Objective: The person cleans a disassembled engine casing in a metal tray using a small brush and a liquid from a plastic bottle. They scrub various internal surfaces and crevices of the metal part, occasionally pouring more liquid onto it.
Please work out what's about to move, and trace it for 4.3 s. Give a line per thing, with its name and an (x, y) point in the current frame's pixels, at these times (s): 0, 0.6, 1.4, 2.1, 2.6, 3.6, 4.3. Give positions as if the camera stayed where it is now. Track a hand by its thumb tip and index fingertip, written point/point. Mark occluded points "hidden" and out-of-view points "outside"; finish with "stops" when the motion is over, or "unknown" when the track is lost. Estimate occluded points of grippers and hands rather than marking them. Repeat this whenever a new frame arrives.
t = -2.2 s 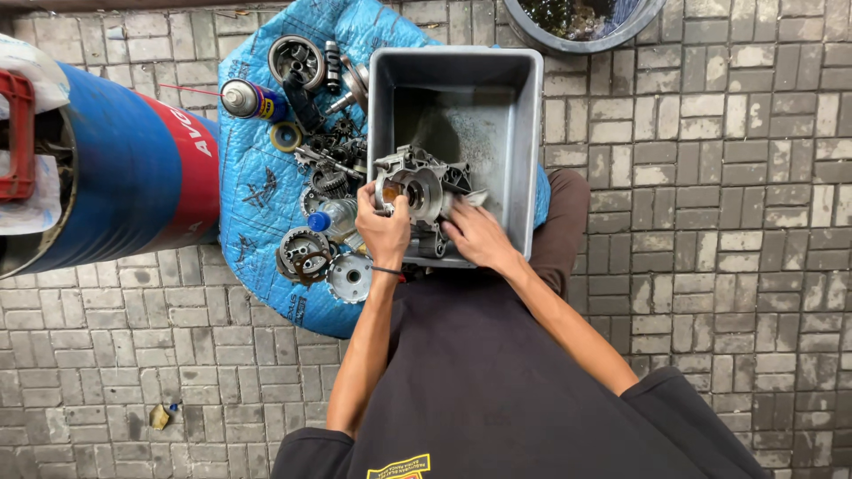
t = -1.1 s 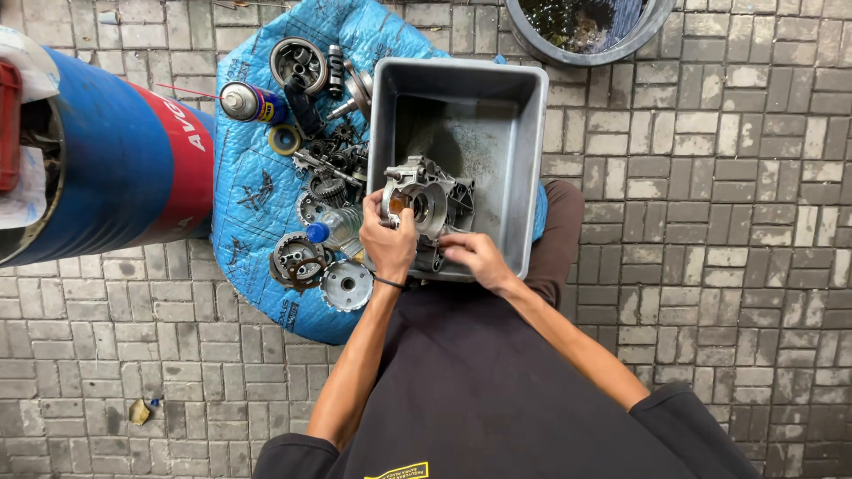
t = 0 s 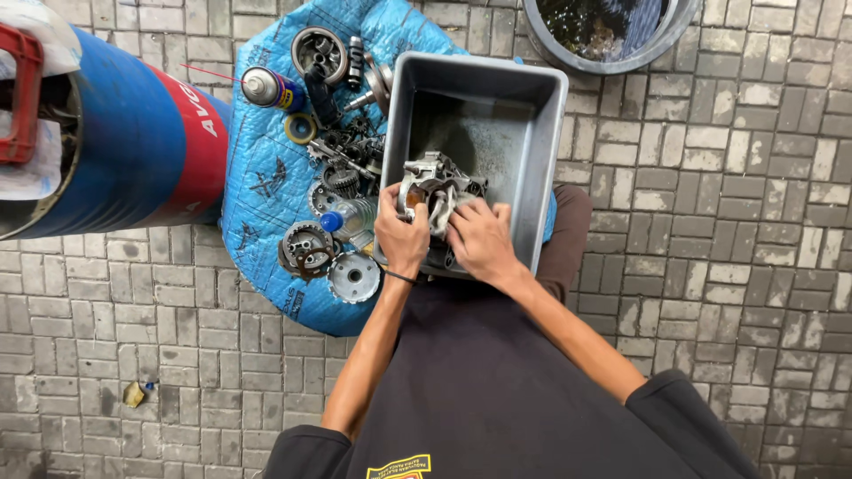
silver metal engine casing: (437, 206) (438, 206) (437, 204) (439, 202) (440, 204) (446, 212) (460, 210)
small white cleaning rag: (450, 204) (460, 195) (449, 195) (447, 202) (435, 210) (469, 160) (502, 171)
left hand: (417, 206)/(403, 187) (421, 207)/(407, 188) (426, 209)/(412, 186) (431, 215)/(415, 181) (425, 222)/(414, 184) (435, 224)/(420, 190) (444, 227)/(440, 194)
right hand: (446, 226)/(452, 230) (453, 218)/(456, 214) (456, 191)/(455, 190) (451, 193)/(451, 190) (448, 217)/(437, 212) (465, 199)/(467, 192) (495, 197)/(493, 196)

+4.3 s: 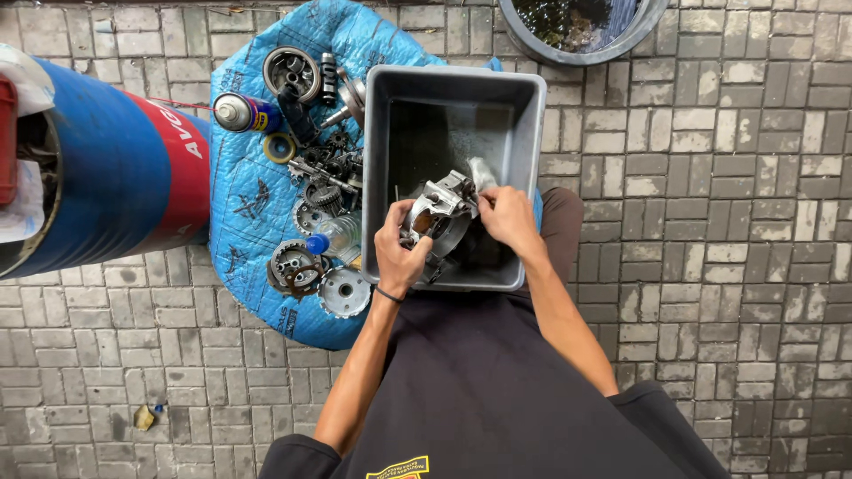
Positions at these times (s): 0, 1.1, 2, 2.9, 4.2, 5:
small white cleaning rag: (482, 176) (478, 159) (461, 165) (493, 198) (474, 220) (470, 217)
left hand: (425, 239)/(418, 207) (441, 244)/(437, 207) (445, 245)/(439, 210) (418, 228)/(405, 201) (430, 227)/(415, 202) (429, 224)/(414, 200)
right hand: (476, 202)/(475, 201) (486, 179)/(487, 163) (478, 162)/(473, 164) (501, 216)/(497, 206) (484, 212)/(470, 192) (473, 238)/(458, 228)

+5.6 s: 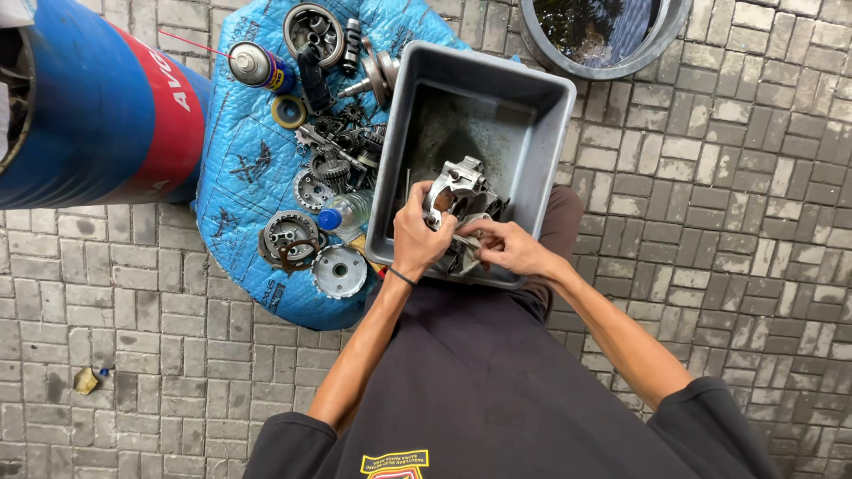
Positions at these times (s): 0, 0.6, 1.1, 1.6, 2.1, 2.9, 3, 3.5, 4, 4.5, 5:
silver metal engine casing: (462, 210) (462, 211) (465, 218) (483, 216) (508, 228) (511, 218) (511, 218) (512, 216) (451, 212) (450, 209) (447, 251)
small white cleaning rag: (471, 229) (485, 218) (493, 215) (504, 211) (518, 209) (510, 223) (509, 224) (503, 233) (501, 232) (473, 239) (517, 196)
left hand: (448, 216)/(437, 189) (449, 217)/(438, 190) (458, 223)/(444, 196) (469, 214)/(456, 196) (492, 227)/(479, 211) (503, 217)/(495, 193) (504, 218)/(496, 193) (504, 211)/(494, 194) (452, 206)/(421, 217) (451, 217)/(426, 202) (448, 299)/(466, 283)
right hand: (478, 253)/(460, 233) (483, 247)/(464, 225) (485, 244)/(478, 221) (498, 231)/(493, 221) (521, 224)/(510, 221) (509, 257)/(495, 225) (500, 261)/(489, 232) (502, 243)/(496, 233) (505, 245)/(504, 236) (465, 247)/(472, 238) (527, 202)/(526, 189)

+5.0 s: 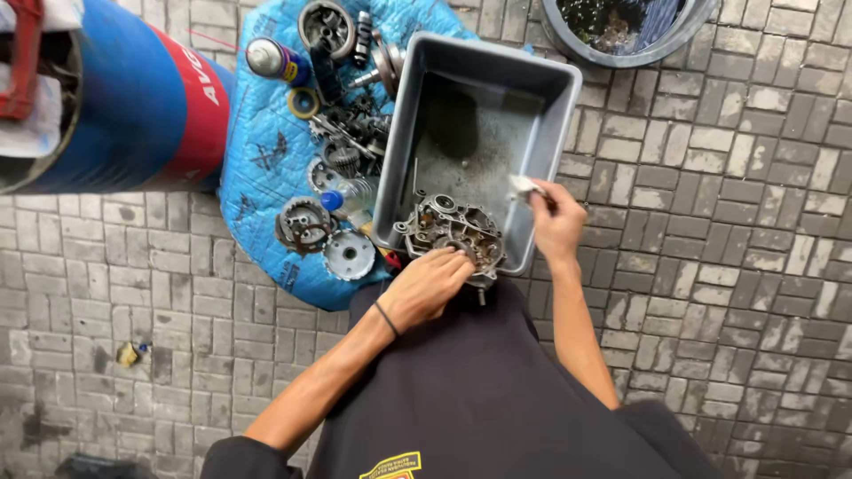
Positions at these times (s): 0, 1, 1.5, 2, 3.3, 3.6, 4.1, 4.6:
silver metal engine casing: (453, 239) (459, 232) (467, 228) (468, 231) (459, 213) (447, 204) (454, 207) (465, 220)
small white cleaning rag: (523, 188) (449, 228) (449, 245) (447, 229) (467, 240) (455, 211) (440, 215) (457, 220)
left hand: (453, 285)/(470, 270) (446, 269)/(464, 261) (449, 269)/(465, 261) (454, 271)/(469, 266) (456, 240)/(425, 218) (433, 217)/(409, 201) (431, 217)/(410, 203) (449, 236)/(427, 213)
right hand: (532, 194)/(531, 181) (471, 230)/(456, 227) (457, 240)/(453, 239) (450, 227)/(449, 225) (468, 229)/(466, 224) (459, 201)/(458, 196) (456, 232)/(442, 231) (475, 226)/(470, 220)

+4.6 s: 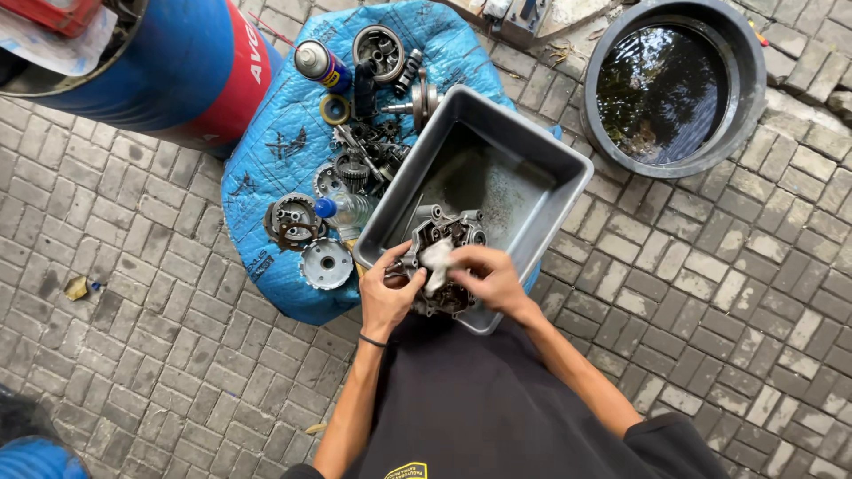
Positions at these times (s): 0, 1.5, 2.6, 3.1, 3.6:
small white cleaning rag: (437, 259) (431, 285) (467, 230) (467, 212) (472, 218)
right hand: (452, 271)/(448, 264) (445, 299)/(431, 291) (459, 255)/(447, 237) (490, 223)/(482, 207) (473, 245)/(468, 241)

